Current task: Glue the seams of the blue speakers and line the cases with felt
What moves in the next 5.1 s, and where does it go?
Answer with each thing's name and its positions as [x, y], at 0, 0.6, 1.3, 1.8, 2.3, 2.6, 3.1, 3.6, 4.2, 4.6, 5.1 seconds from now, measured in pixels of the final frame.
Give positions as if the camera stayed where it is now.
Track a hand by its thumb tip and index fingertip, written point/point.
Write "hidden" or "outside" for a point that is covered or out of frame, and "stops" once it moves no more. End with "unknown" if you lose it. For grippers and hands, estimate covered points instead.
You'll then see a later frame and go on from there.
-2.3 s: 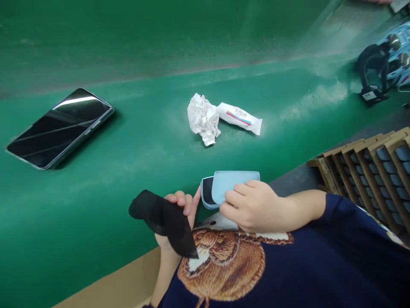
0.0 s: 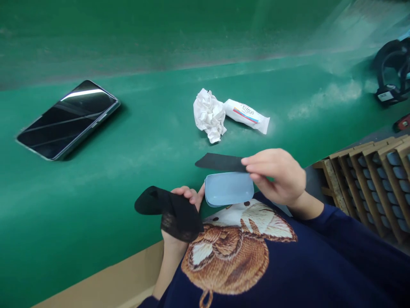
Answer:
bunch of black felt liners: [169, 211] [170, 210] [171, 209] [172, 207] [176, 205] [176, 205] [176, 209] [176, 203] stops
black felt liner: [222, 163] [226, 186] stops
left hand: [174, 196]/[181, 195] [180, 191]/[182, 195] [178, 196]/[179, 198] [177, 197]/[182, 195] [184, 197]/[187, 194] stops
right hand: [250, 176]/[244, 173] [243, 211]/[245, 200] [224, 206]/[212, 193] [226, 214]/[213, 197] [229, 201]/[212, 199] [229, 201]/[213, 198] [228, 204]/[218, 203] [231, 206]/[219, 205] [248, 188]/[243, 173] [236, 218]/[227, 194] [242, 217]/[232, 193]

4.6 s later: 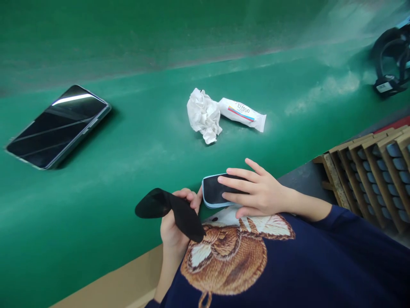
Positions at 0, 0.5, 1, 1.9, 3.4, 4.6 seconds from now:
bunch of black felt liners: [172, 209] [172, 207] [171, 205] [166, 208] [213, 203] [252, 136]
left hand: [177, 202]/[181, 199] [178, 202]/[181, 198] [180, 203]/[181, 199] [175, 202]/[177, 199] [211, 221]/[210, 205] [214, 190]/[212, 189]
right hand: [234, 219]/[225, 195] [240, 218]/[229, 194] [230, 223]/[216, 192] [234, 215]/[224, 163] [226, 197]/[213, 182] [252, 139]/[243, 143]

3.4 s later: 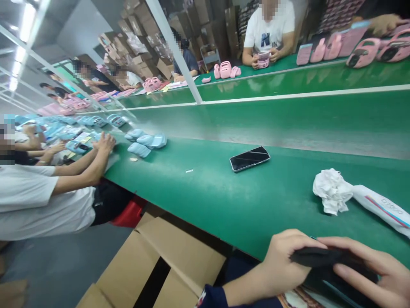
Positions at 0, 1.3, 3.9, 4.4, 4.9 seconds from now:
bunch of black felt liners: [324, 258] [406, 237] hidden hidden [313, 231]
light blue case shell: [349, 284] [335, 270] [167, 149] stops
stack of felt-lined blue case shells: hidden [333, 281] [168, 151] stops
black felt liner: hidden [336, 267] [164, 149] stops
left hand: [326, 266]/[334, 252] [323, 250]/[316, 247] unknown
right hand: [336, 268]/[322, 242] [408, 240]/[383, 235] unknown

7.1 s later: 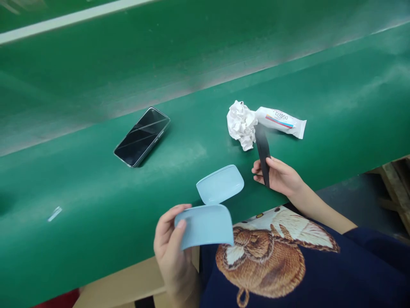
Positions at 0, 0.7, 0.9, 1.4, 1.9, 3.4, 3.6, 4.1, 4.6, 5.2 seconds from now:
bunch of black felt liners: [263, 154] [267, 154] [268, 153] [266, 153] [273, 157] [279, 165] [285, 171] [267, 205] [252, 231] [262, 249]
light blue Mickey case shell: [205, 226] [173, 248] [174, 234] [182, 223] [205, 260] [255, 198] [256, 191] [262, 184] [262, 184] [259, 190]
left hand: [183, 217]/[182, 210] [197, 242]/[204, 226] [199, 231]/[209, 217] [207, 231]/[217, 220] [217, 235]/[232, 232] [251, 214]/[255, 205] [262, 205]/[260, 194] [247, 205]/[254, 197] [236, 226]/[250, 222] [239, 234]/[249, 237]
right hand: [265, 159]/[260, 163] [268, 162]/[263, 164] [266, 161]/[265, 164] [266, 161]/[264, 164] [266, 162]/[264, 165] [288, 163]/[279, 166] [288, 167]/[277, 170] [277, 193]/[281, 206] [285, 176]/[285, 173] [266, 196]/[258, 186]

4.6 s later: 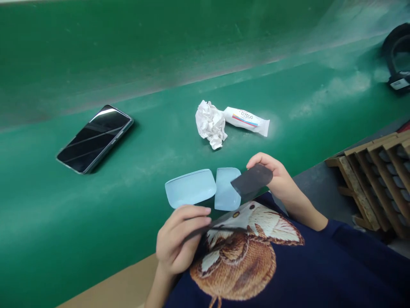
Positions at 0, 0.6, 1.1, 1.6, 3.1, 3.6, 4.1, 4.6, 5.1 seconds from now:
bunch of black felt liners: [215, 229] [225, 247] [222, 248] [210, 239] [216, 240] [219, 230] [216, 235] stops
light blue Mickey case shell: [228, 188] [228, 188] [225, 197] [223, 203] stops
black felt liner: [252, 180] hidden hidden [232, 216] [221, 202] [222, 199] [223, 198] [222, 199] [223, 202]
left hand: [198, 227]/[213, 220] [202, 235]/[214, 237] [198, 243]/[208, 255] [193, 230]/[195, 248] [204, 237]/[203, 250] [210, 227]/[207, 235] [201, 236]/[206, 237] [204, 239]/[211, 239] [207, 236]/[213, 232]
right hand: [247, 172]/[248, 169] [234, 193]/[228, 185] [241, 201]/[244, 204] [242, 224]/[230, 207] [224, 189]/[231, 192] [231, 197]/[226, 186] [233, 214]/[223, 209] stops

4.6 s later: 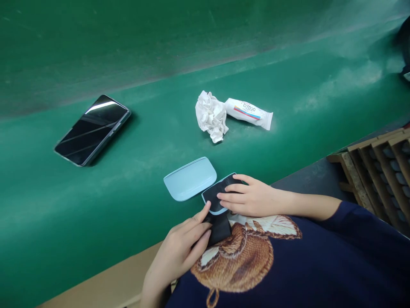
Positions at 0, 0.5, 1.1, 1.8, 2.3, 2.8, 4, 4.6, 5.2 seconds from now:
bunch of black felt liners: [218, 228] [219, 228] [218, 226] [182, 233] [169, 225] [164, 226] [140, 227] [126, 215] [149, 197]
stack of light blue case shells: [190, 179] [190, 179] [190, 179] [190, 179] [192, 181] [190, 182] [188, 188] [180, 194] [179, 191]
left hand: [204, 232]/[211, 231] [207, 229]/[213, 225] [203, 228]/[211, 224] [160, 234]/[172, 225] [149, 228]/[145, 222] [146, 226]/[145, 222] [123, 229]/[106, 221] [111, 226]/[113, 212] [150, 206]/[154, 188]
right hand: [231, 207]/[222, 205] [231, 206]/[221, 205] [243, 196]/[235, 195] [203, 167]/[204, 155] [200, 170]/[205, 164] [196, 165]/[199, 163] [178, 176]/[185, 172] [191, 178]/[183, 180] [187, 180]/[184, 183]

